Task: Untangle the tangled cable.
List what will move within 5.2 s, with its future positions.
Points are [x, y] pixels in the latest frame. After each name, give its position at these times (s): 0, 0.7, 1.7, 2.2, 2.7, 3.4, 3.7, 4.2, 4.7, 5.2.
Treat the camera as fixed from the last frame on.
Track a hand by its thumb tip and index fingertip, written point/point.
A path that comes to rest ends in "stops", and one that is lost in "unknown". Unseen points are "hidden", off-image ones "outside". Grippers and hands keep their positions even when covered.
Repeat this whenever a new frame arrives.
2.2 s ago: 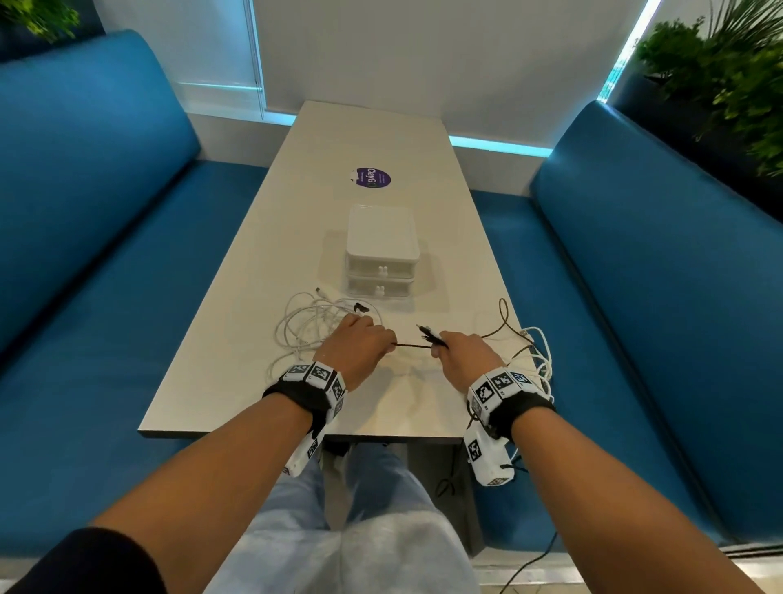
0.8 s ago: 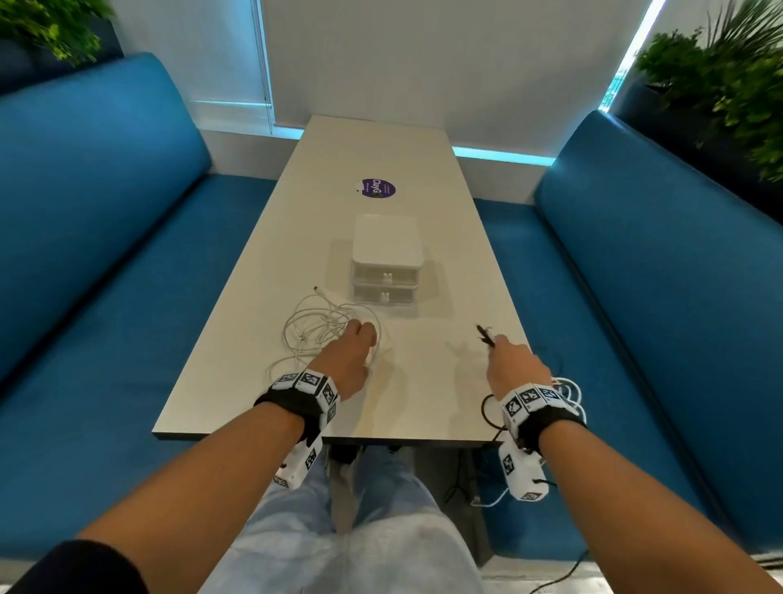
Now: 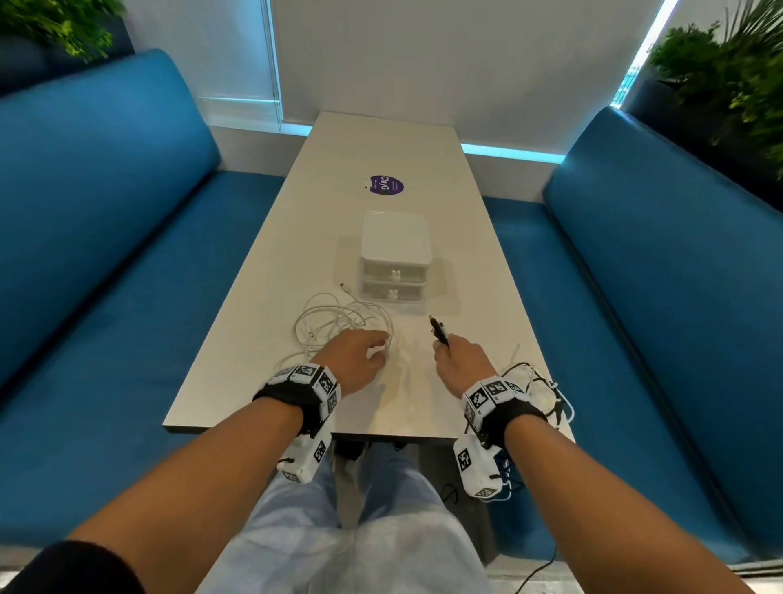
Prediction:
black cable bundle: [440, 333] [442, 346] [442, 350] [439, 350] [437, 346] [433, 343] [436, 334] [430, 336] [446, 335] [415, 333]
tangled white cables: [335, 325] [341, 322] [320, 322] [316, 318] [302, 325] [285, 329] [299, 329] [312, 337] [318, 336] [325, 338]
left hand: [381, 349]/[387, 336] [357, 374]/[364, 372] [348, 356]/[348, 343] [335, 366]/[330, 347] [355, 345]/[361, 337] [331, 358]/[340, 343] [357, 350]/[371, 345] [392, 362]/[397, 356] [387, 359]/[386, 365] [392, 374]/[403, 373]
right hand: [439, 342]/[443, 353] [440, 352]/[444, 362] [442, 357]/[446, 368] [441, 358]/[445, 366] [441, 354]/[444, 364] [434, 352]/[435, 363] [436, 344]/[433, 356] [418, 338]/[419, 355] [449, 345]/[453, 348] [411, 341]/[410, 352]

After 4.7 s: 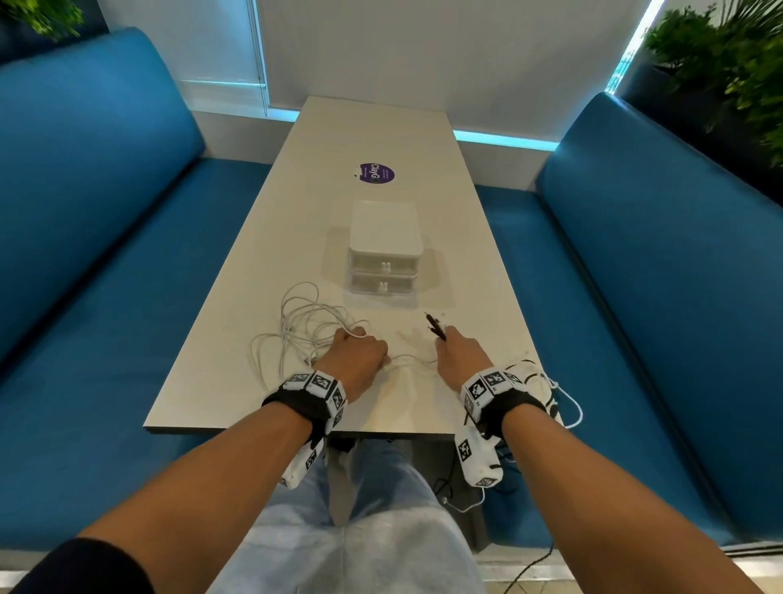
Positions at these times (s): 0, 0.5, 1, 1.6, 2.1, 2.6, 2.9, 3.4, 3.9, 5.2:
black cable bundle: [437, 328] [405, 328] [425, 335] [407, 347] [423, 323] [439, 339] [442, 326] [428, 342] [415, 345] [410, 346]
left hand: [376, 354]/[376, 360] [382, 369]/[393, 368] [366, 358]/[368, 361] [370, 351]/[375, 355] [364, 351]/[376, 357] [353, 345]/[357, 354] [372, 349]/[367, 358] [373, 349]/[363, 356] [383, 344]/[373, 352] [383, 346]/[380, 353]
right hand: [440, 339]/[444, 342] [401, 336]/[400, 347] [433, 341]/[440, 345] [414, 352]/[415, 360] [427, 328]/[429, 323] [443, 343]/[448, 346] [452, 334]/[449, 329] [431, 347]/[435, 351] [417, 347]/[422, 353] [414, 351]/[413, 359]

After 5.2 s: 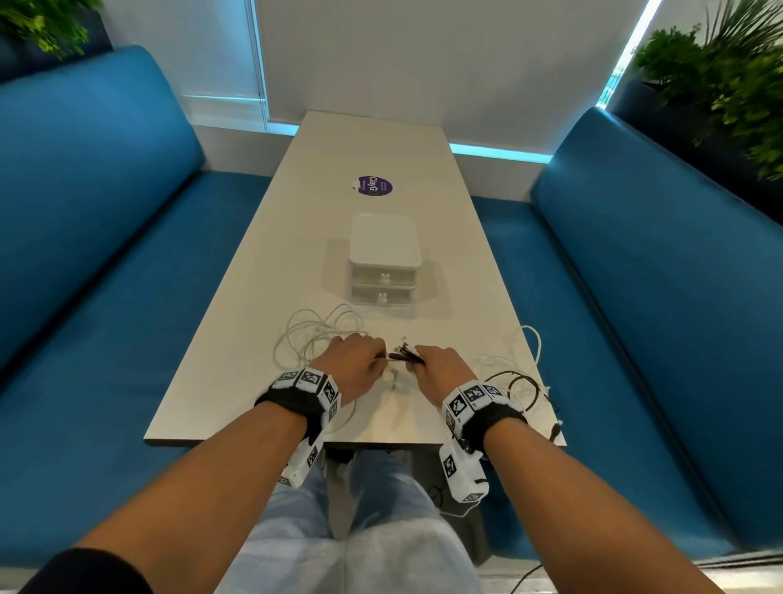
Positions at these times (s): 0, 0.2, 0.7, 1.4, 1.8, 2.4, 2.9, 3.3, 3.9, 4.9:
black cable bundle: [410, 356] [429, 356] [442, 337] [426, 352] [423, 354] [421, 355] [424, 349] [424, 334] [416, 340] [424, 342]
tangled white cables: [317, 337] [319, 337] [319, 338] [324, 351] [333, 350] [317, 342] [303, 339] [310, 342] [311, 343] [305, 339]
left hand: [383, 356]/[380, 363] [377, 363]/[389, 355] [383, 363]/[392, 357] [340, 328]/[341, 312] [327, 349]/[332, 339] [348, 351]/[368, 319] [349, 347]/[366, 314] [392, 352]/[388, 347] [399, 363]/[401, 368] [391, 361]/[383, 368]
right hand: [413, 361]/[413, 369] [438, 360]/[438, 363] [450, 344]/[453, 348] [425, 354]/[427, 367] [422, 358]/[427, 370] [422, 359]/[425, 372] [424, 355]/[424, 366] [420, 338]/[412, 355] [412, 346]/[409, 358] [431, 350]/[426, 357]

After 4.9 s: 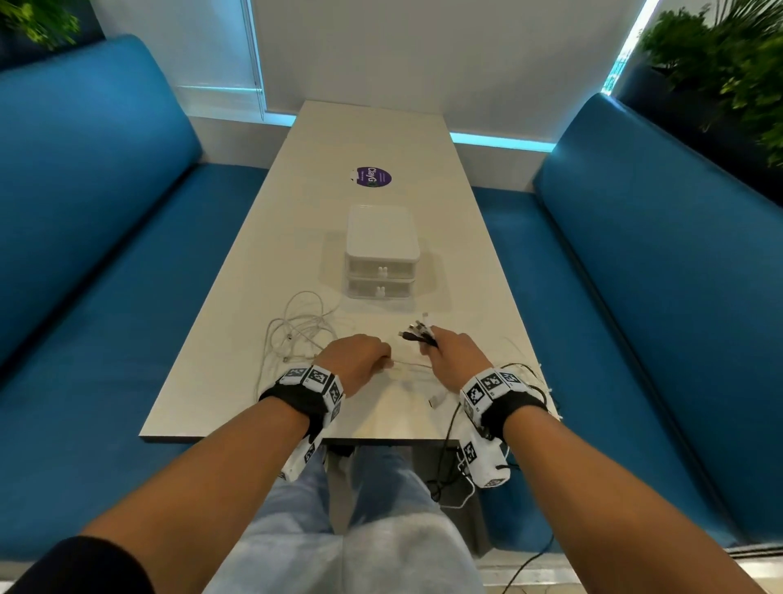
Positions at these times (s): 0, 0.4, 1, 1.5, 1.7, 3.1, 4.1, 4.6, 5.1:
black cable bundle: [422, 337] [439, 322] [403, 346] [431, 327] [425, 324] [426, 349] [446, 344] [407, 350] [432, 338]
tangled white cables: [301, 334] [312, 327] [320, 327] [336, 329] [332, 331] [326, 341] [345, 355] [318, 342] [353, 363]
left hand: [388, 356]/[380, 363] [378, 343]/[377, 349] [388, 351]/[380, 356] [387, 357]/[376, 370] [389, 364]/[377, 377] [386, 347]/[376, 356] [361, 341]/[351, 356] [388, 350]/[390, 358] [375, 343]/[365, 351]
right hand: [429, 345]/[424, 352] [447, 331]/[444, 337] [409, 355]/[404, 363] [437, 334]/[440, 335] [432, 332]/[431, 333] [432, 352]/[431, 352] [453, 346]/[452, 344] [410, 354]/[405, 359] [445, 342]/[441, 344]

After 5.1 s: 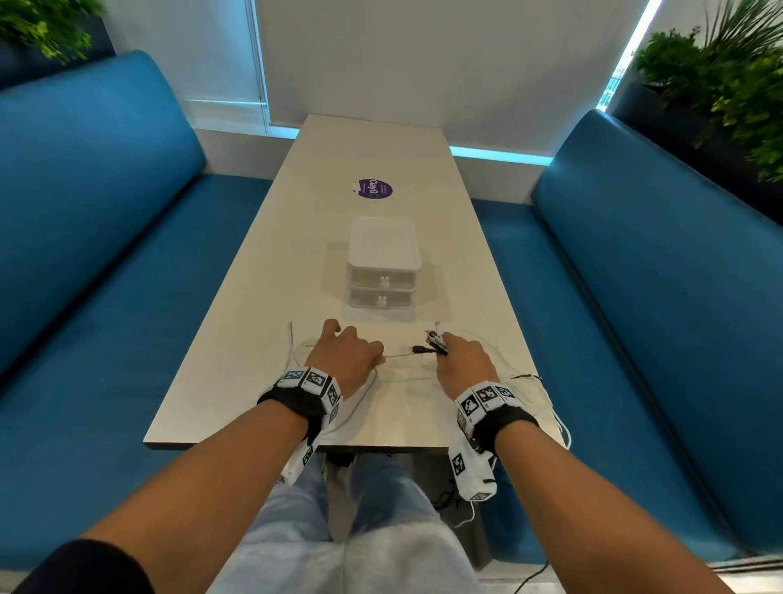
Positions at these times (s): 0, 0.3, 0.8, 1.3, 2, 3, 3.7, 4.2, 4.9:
black cable bundle: [433, 347] [409, 353] [456, 346] [409, 354] [432, 346] [407, 361] [406, 363] [406, 362] [416, 353]
left hand: [377, 351]/[367, 360] [385, 353]/[383, 354] [379, 346]/[357, 359] [388, 357]/[379, 360] [348, 360]/[364, 358] [352, 367]/[352, 352] [345, 375]/[363, 371] [373, 361]/[378, 363] [384, 347]/[378, 356]
right hand: [446, 350]/[442, 353] [412, 359]/[410, 358] [467, 349]/[464, 353] [413, 359]/[408, 357] [436, 346]/[435, 342] [410, 366]/[410, 369] [407, 369]/[409, 371] [407, 369]/[410, 370] [415, 358]/[421, 363]

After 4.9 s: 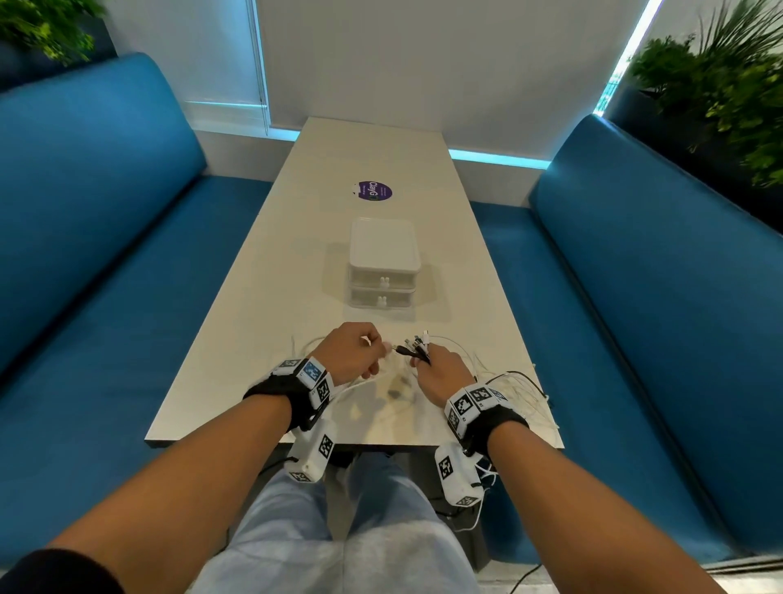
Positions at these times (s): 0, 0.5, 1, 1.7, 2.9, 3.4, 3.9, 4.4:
black cable bundle: [416, 353] [418, 349] [417, 344] [418, 354] [425, 347] [402, 359] [436, 338] [410, 356]
tangled white cables: [355, 378] [356, 380] [323, 359] [318, 362] [333, 343] [328, 342] [314, 349] [309, 350]
left hand: [385, 346]/[378, 356] [368, 355]/[379, 359] [402, 373]/[404, 372] [397, 374]/[394, 382] [382, 369]/[371, 385] [379, 359]/[373, 370] [376, 369]/[364, 375] [391, 359]/[384, 371]
right hand: [415, 358]/[421, 362] [419, 355]/[418, 361] [412, 351]/[409, 366] [420, 359]/[422, 365] [427, 355]/[433, 356] [410, 367]/[405, 374] [446, 344]/[446, 344] [407, 364]/[404, 373]

